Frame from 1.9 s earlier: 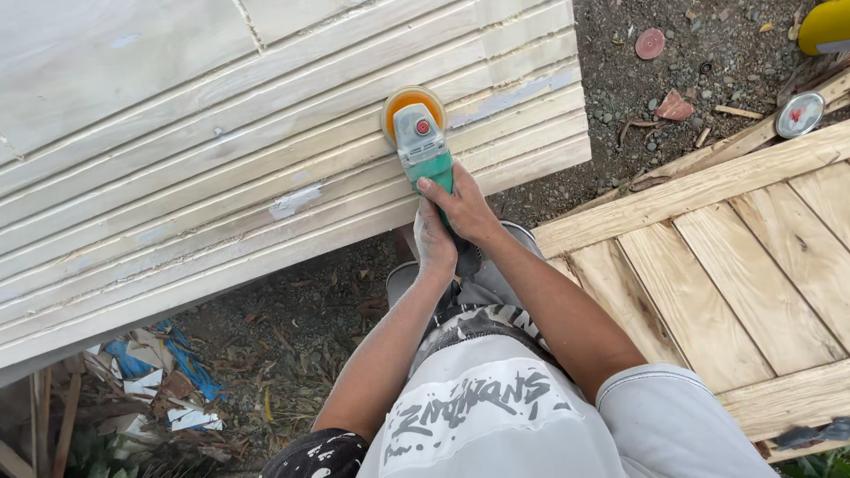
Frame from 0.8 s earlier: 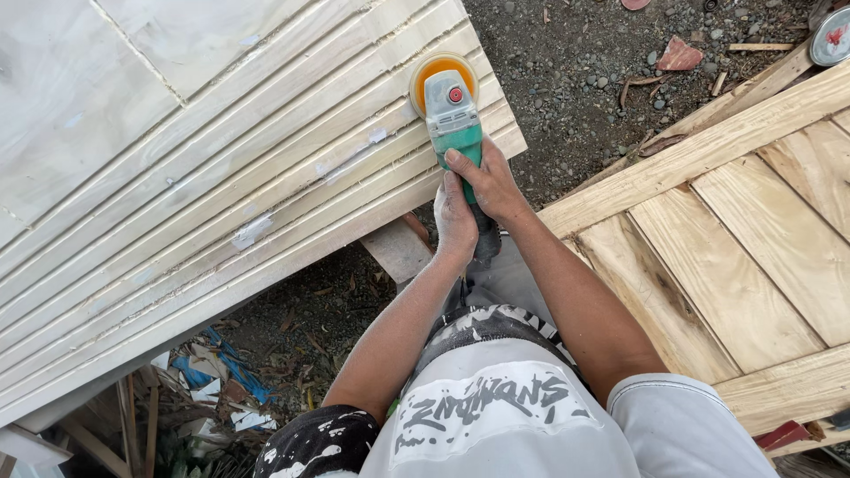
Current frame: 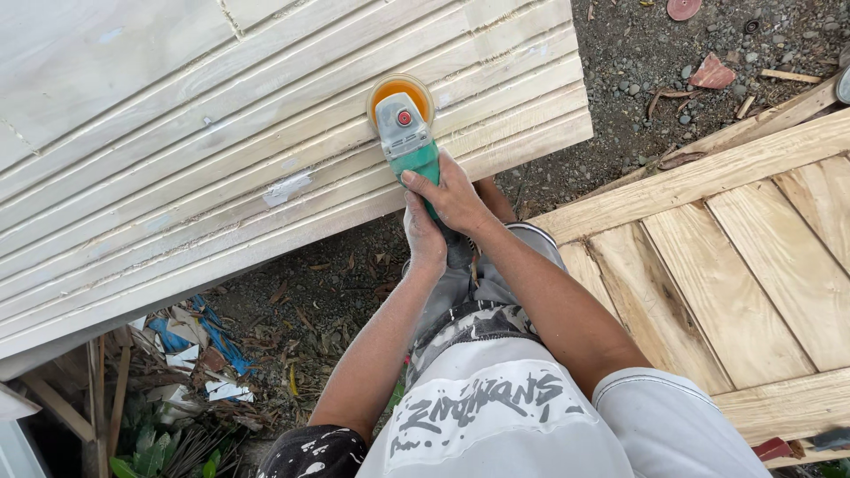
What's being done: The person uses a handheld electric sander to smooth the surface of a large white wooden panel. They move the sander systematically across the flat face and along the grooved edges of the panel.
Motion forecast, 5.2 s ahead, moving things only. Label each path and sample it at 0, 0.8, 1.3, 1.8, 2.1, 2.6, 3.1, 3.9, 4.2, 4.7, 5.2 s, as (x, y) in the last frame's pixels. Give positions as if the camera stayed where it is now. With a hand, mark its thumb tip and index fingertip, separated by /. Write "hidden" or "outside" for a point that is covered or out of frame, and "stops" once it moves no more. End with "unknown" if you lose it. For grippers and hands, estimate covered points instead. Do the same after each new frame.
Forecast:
green and gray electric sander: (412, 154) (534, 72) (477, 117) (354, 179) (315, 197) (406, 164) (540, 117) (432, 175) (352, 206) (287, 226) (338, 209)
left hand: (407, 192)/(435, 181) (518, 116)/(530, 123) (466, 156)/(484, 153) (356, 216)/(387, 201) (315, 236)/(346, 213) (399, 206)/(423, 187) (518, 162)/(530, 163) (426, 214)/(446, 202) (355, 243)/(381, 223) (297, 263)/(328, 236) (345, 247)/(378, 229)
right hand: (409, 172)/(419, 157) (538, 88)/(530, 81) (471, 134)/(470, 127) (345, 202)/(357, 186) (308, 222)/(326, 203) (397, 189)/(407, 170) (536, 143)/(529, 131) (424, 198)/(426, 180) (343, 231)/(350, 211) (281, 256)/(298, 235) (331, 238)/(343, 217)

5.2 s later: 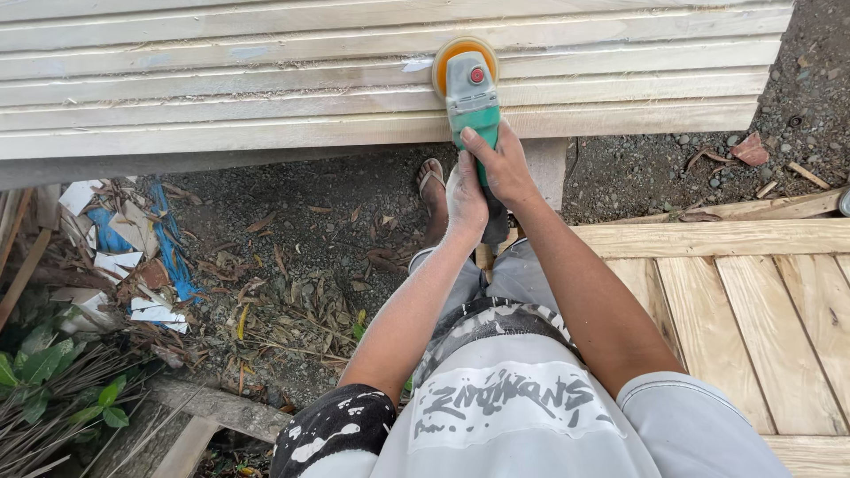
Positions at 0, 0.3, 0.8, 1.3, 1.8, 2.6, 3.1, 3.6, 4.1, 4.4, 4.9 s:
green and gray electric sander: (473, 113) (480, 117) (438, 114) (563, 121) (699, 146) (614, 162) (507, 167) (467, 164) (581, 146) (656, 142) (723, 134)
left hand: (464, 158)/(487, 158) (474, 159)/(480, 155) (437, 151)/(452, 147) (542, 157)/(551, 164) (672, 171)/(663, 182) (595, 192)/(596, 190) (493, 202)/(510, 195) (456, 201)/(474, 189) (561, 180)/(571, 178) (635, 175)/(632, 175) (693, 164)/(678, 167)
right hand: (470, 136)/(471, 125) (471, 132)/(469, 126) (425, 130)/(429, 123) (555, 138)/(561, 134) (700, 152)/(689, 159) (611, 174)/(612, 169) (500, 183)/(513, 178) (462, 185)/(483, 179) (580, 162)/(586, 163) (657, 154)/(654, 155) (727, 142)/(706, 144)

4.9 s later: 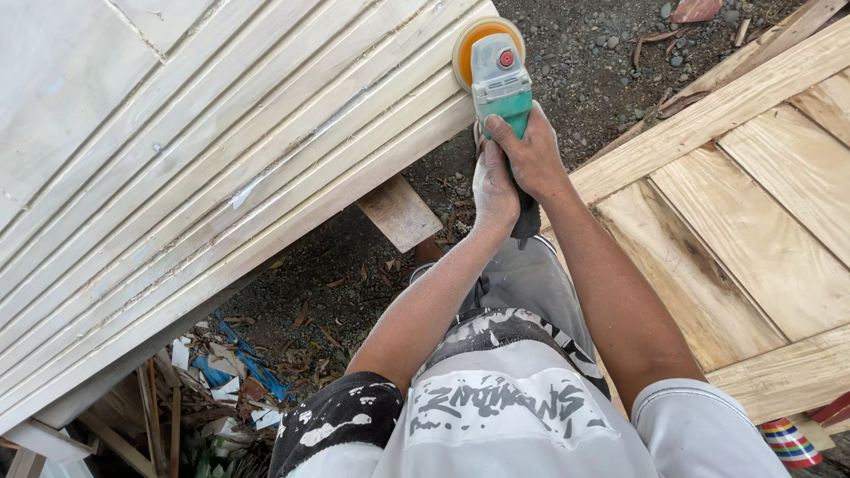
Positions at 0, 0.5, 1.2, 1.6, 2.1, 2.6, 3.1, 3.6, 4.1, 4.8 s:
green and gray electric sander: (503, 100) (415, 159) (295, 262) (343, 245) (356, 212) (239, 282) (202, 308) (230, 282) (305, 242) (256, 284)
left hand: (488, 145)/(505, 137) (412, 198)/(441, 186) (304, 291)/(328, 260) (350, 277)/(372, 252) (358, 246)/(373, 241) (253, 311)/(283, 292) (208, 339)/(241, 304) (232, 316)/(271, 287) (312, 275)/(338, 255) (270, 308)/(290, 294)
right hand: (488, 118)/(502, 112) (397, 181)/(416, 165) (282, 287)/(308, 265) (329, 271)/(346, 251) (333, 237)/(344, 223) (222, 308)/(240, 289) (186, 336)/(220, 309) (216, 307)/(245, 282) (283, 269)/(306, 250) (226, 311)/(243, 293)

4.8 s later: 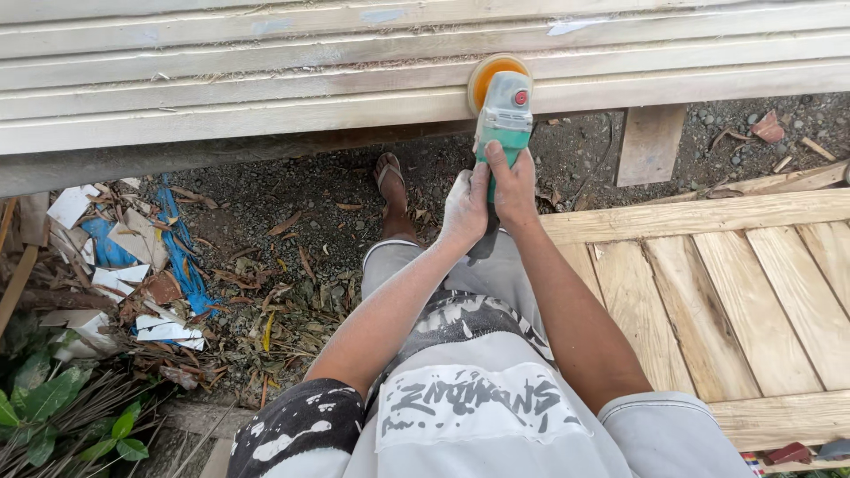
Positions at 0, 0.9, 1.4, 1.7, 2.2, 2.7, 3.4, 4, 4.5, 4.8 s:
green and gray electric sander: (503, 133) (450, 154) (585, 140) (655, 124) (543, 95) (338, 75) (451, 61) (607, 54) (661, 33) (540, 25)
left hand: (484, 171)/(483, 171) (437, 187)/(456, 178) (564, 175)/(566, 170) (618, 162)/(605, 160) (518, 140)/(520, 128) (333, 124)/(378, 118) (440, 105)/(468, 104) (585, 95)/(583, 107) (626, 70)/(594, 98) (518, 73)/(517, 97)
right hand: (494, 141)/(488, 136) (442, 167)/(461, 162) (582, 152)/(583, 147) (660, 132)/(639, 128) (536, 100)/(519, 103) (324, 96)/(343, 92) (439, 76)/(452, 77) (604, 61)/(594, 63) (665, 29)/(630, 47) (532, 27)/(518, 43)

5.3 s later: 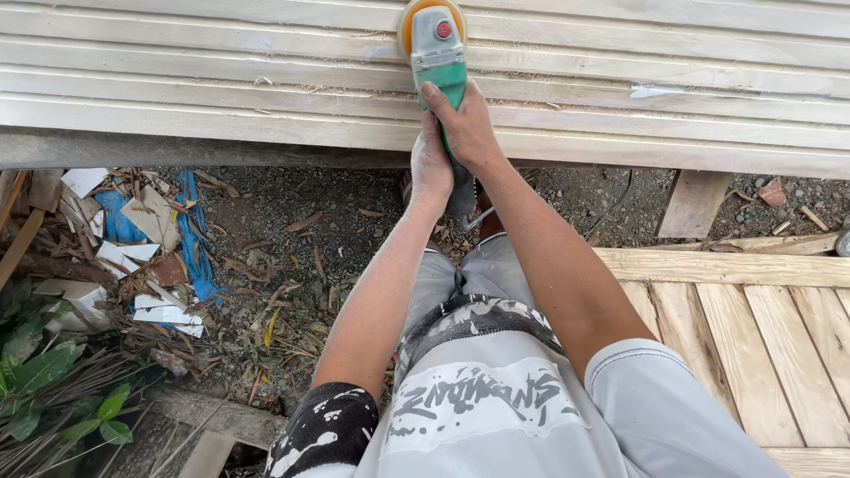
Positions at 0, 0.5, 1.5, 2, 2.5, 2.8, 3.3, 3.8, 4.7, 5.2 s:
green and gray electric sander: (441, 72) (464, 80) (644, 89) (762, 77) (621, 49) (515, 49) (374, 48) (503, 50) (746, 69) (762, 120)
left hand: (425, 114)/(456, 118) (455, 116)/(476, 118) (628, 127)/(623, 132) (719, 114)/(676, 137) (591, 92)/(576, 125) (493, 92)/(502, 115) (359, 92)/(399, 96) (485, 88)/(503, 94) (718, 105)/(686, 126) (726, 148)/(686, 163)
right hand: (428, 86)/(436, 91) (457, 91)/(472, 94) (648, 100)/(637, 103) (779, 80)/(731, 94) (622, 52)/(594, 69) (502, 54)/(494, 67) (357, 60)/(375, 66) (495, 59)/(501, 68) (761, 73)/(724, 85) (785, 120)/(735, 130)

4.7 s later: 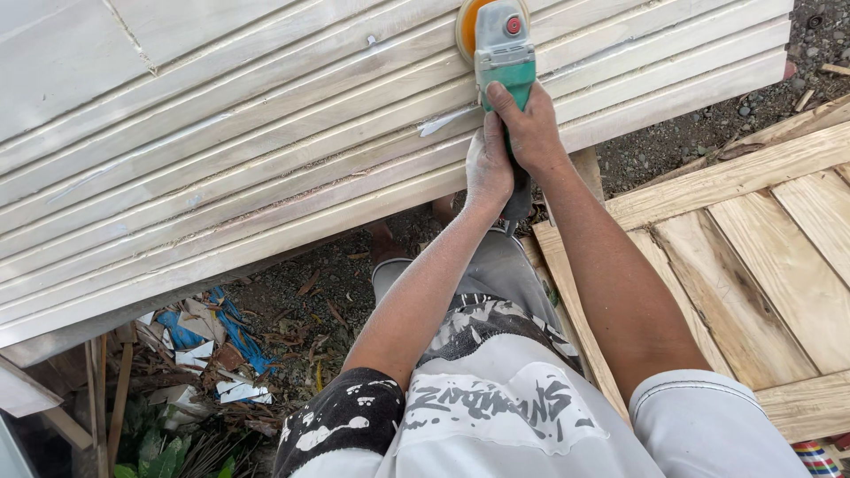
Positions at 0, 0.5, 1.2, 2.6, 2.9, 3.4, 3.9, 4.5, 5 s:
green and gray electric sander: (506, 69) (551, 107) (385, 186) (314, 237) (282, 258) (153, 307) (110, 327) (207, 294) (243, 278)
left hand: (493, 116)/(506, 126) (532, 146)/(526, 158) (381, 223)/(405, 217) (315, 265)/(342, 257) (292, 282)/(315, 279) (159, 337)/(198, 314) (114, 358)/(165, 324) (210, 325)/(249, 303) (247, 306)/(271, 302)
right hand: (494, 85)/(497, 89) (540, 119)/(532, 125) (364, 210)/(379, 199) (289, 266)/(301, 247) (254, 287)/(269, 266) (129, 336)/(172, 308) (87, 355)/(137, 327) (186, 320)/(220, 300) (216, 305)/(235, 283)

